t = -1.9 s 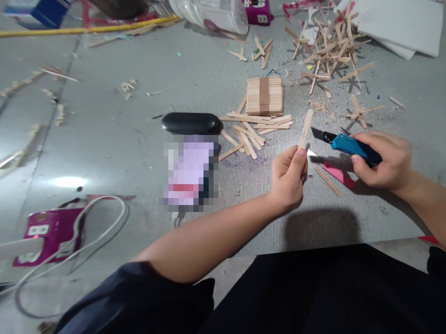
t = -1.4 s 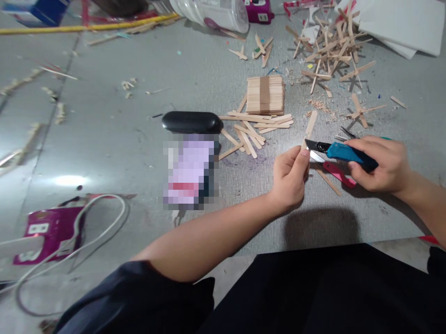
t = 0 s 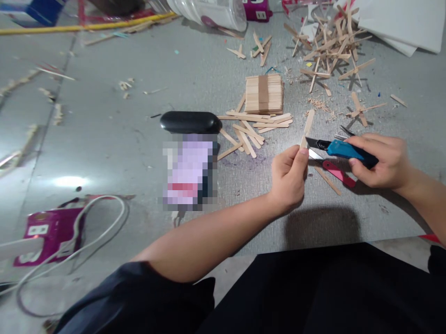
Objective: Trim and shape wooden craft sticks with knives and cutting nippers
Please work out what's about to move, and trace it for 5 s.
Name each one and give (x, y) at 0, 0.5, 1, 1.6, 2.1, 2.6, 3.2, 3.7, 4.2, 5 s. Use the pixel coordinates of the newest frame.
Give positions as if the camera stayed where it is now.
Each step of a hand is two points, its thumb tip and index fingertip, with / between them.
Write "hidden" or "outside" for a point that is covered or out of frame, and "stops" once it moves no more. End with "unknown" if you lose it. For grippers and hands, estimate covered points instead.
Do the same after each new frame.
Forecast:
left hand: (311, 144)/(300, 173) (311, 143)/(300, 173) (312, 142)/(298, 172) (310, 145)/(295, 172) (309, 145)/(295, 171) (310, 148)/(297, 171) (310, 147)/(296, 171) (308, 140)/(302, 169) (315, 142)/(317, 154) (317, 140)/(317, 147)
right hand: (349, 160)/(339, 147) (350, 155)/(343, 142) (349, 158)/(339, 147) (350, 156)/(341, 144) (352, 155)/(343, 142) (352, 155)/(341, 151) (355, 154)/(343, 145) (347, 152)/(342, 143) (337, 158)/(337, 150) (330, 178)/(335, 184)

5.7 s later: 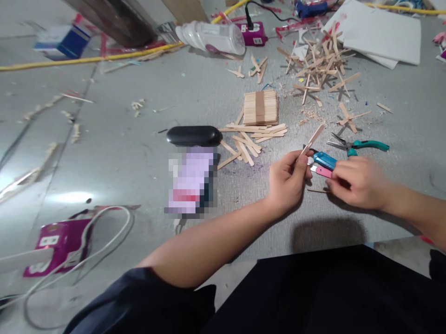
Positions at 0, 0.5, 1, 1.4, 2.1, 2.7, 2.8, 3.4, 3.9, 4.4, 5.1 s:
blue utility knife: (327, 161) (327, 161) (327, 161) (327, 161) (327, 161) (327, 161) (327, 161) (327, 161) (327, 161) (331, 161) (334, 152)
slotted wooden craft stick: (312, 140) (308, 138) (322, 147) (326, 151) (335, 163) (323, 187) (320, 194) (313, 205) (316, 198) stops
notched wooden craft stick: (323, 191) (325, 192) (334, 169) (335, 169) (333, 168) (323, 187) (323, 191) (317, 200) (320, 196) stops
left hand: (311, 152)/(313, 156) (308, 149)/(311, 156) (314, 160)/(320, 162) (317, 167)/(324, 165) (325, 177)/(328, 173) (308, 160)/(314, 162) (309, 160)/(315, 164) (307, 158)/(313, 161) (272, 133)/(273, 128) (272, 136)/(275, 136) (280, 135)/(280, 139)
right hand: (325, 181)/(336, 187) (327, 189)/(331, 194) (328, 172)/(335, 175) (327, 173)/(338, 174) (325, 170)/(334, 154) (322, 188)/(325, 190) (321, 192)/(323, 193) (316, 200)/(319, 199) (315, 191)/(316, 187) (326, 164)/(321, 155) (330, 158)/(331, 144)

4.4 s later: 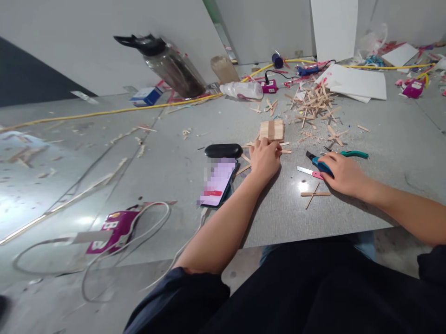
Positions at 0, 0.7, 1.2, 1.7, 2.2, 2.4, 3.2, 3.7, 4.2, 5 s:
blue utility knife: (322, 166) (321, 157) (326, 150) (323, 150) (321, 149) (321, 160) (320, 159) (329, 155) (331, 158) (324, 166)
plain wooden craft stick: hidden (283, 148) (304, 174) (305, 179) (301, 157) (302, 156) (305, 167) (302, 166) (303, 158) (300, 171)
left hand: (278, 152)/(280, 152) (284, 150)/(283, 153) (304, 177)/(302, 175) (306, 177)/(310, 174) (298, 164)/(303, 162) (298, 159)/(302, 160) (299, 168)/(303, 169) (295, 168)/(301, 163) (294, 163)/(299, 157) (294, 169)/(298, 169)
right hand: (321, 172)/(316, 164) (322, 165)/(321, 154) (324, 160)/(327, 144) (325, 159)/(327, 146) (324, 157)/(329, 143) (321, 162)/(326, 147) (320, 165)/(323, 159) (325, 167)/(328, 154) (327, 174)/(322, 158) (323, 179)/(311, 169)

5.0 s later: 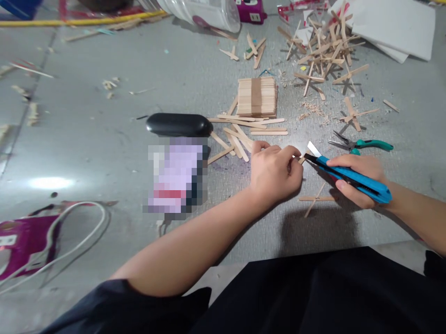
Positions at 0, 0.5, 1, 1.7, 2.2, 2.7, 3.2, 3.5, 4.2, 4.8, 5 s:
blue utility knife: (351, 178) (351, 180) (351, 192) (353, 186) (350, 182) (344, 183) stops
plain wooden craft stick: (300, 161) (301, 166) (298, 168) (296, 169) (296, 167) (292, 173) stops
left hand: (293, 159)/(297, 159) (307, 185)/(308, 152) (308, 192)/(312, 155) (313, 190)/(310, 157) (308, 192)/(308, 158) (304, 205)/(310, 159) (300, 198)/(311, 155) (302, 198)/(312, 156) (302, 192)/(312, 156) stops
right hand: (335, 183)/(321, 170) (335, 186)/(324, 169) (338, 198)/(325, 184) (339, 190)/(327, 174) (339, 189)/(323, 173) (334, 194)/(318, 174) (333, 192)/(318, 174) (335, 192)/(319, 174) (340, 196)/(321, 171) (335, 189)/(322, 174) (335, 187)/(321, 175)

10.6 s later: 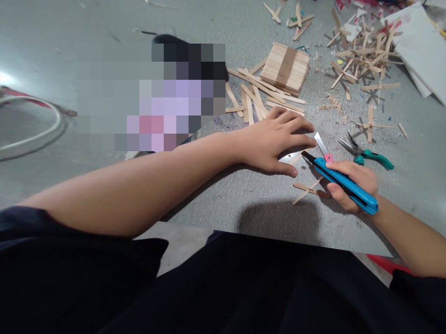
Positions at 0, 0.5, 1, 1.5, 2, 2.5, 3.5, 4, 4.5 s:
left hand: (301, 179)/(315, 148) (300, 179)/(315, 149) (300, 178)/(315, 152) (299, 180)/(313, 153) (297, 182)/(312, 153) (296, 185)/(312, 153) (300, 179)/(310, 141) (305, 165)/(297, 145) (293, 147)/(291, 151)
right hand: (326, 187)/(321, 168) (328, 187)/(321, 167) (329, 184)/(323, 169) (327, 184)/(319, 171) (326, 186)/(317, 171) (327, 189)/(320, 177) (328, 187)/(324, 169) (329, 184)/(327, 164) (330, 187)/(325, 169)

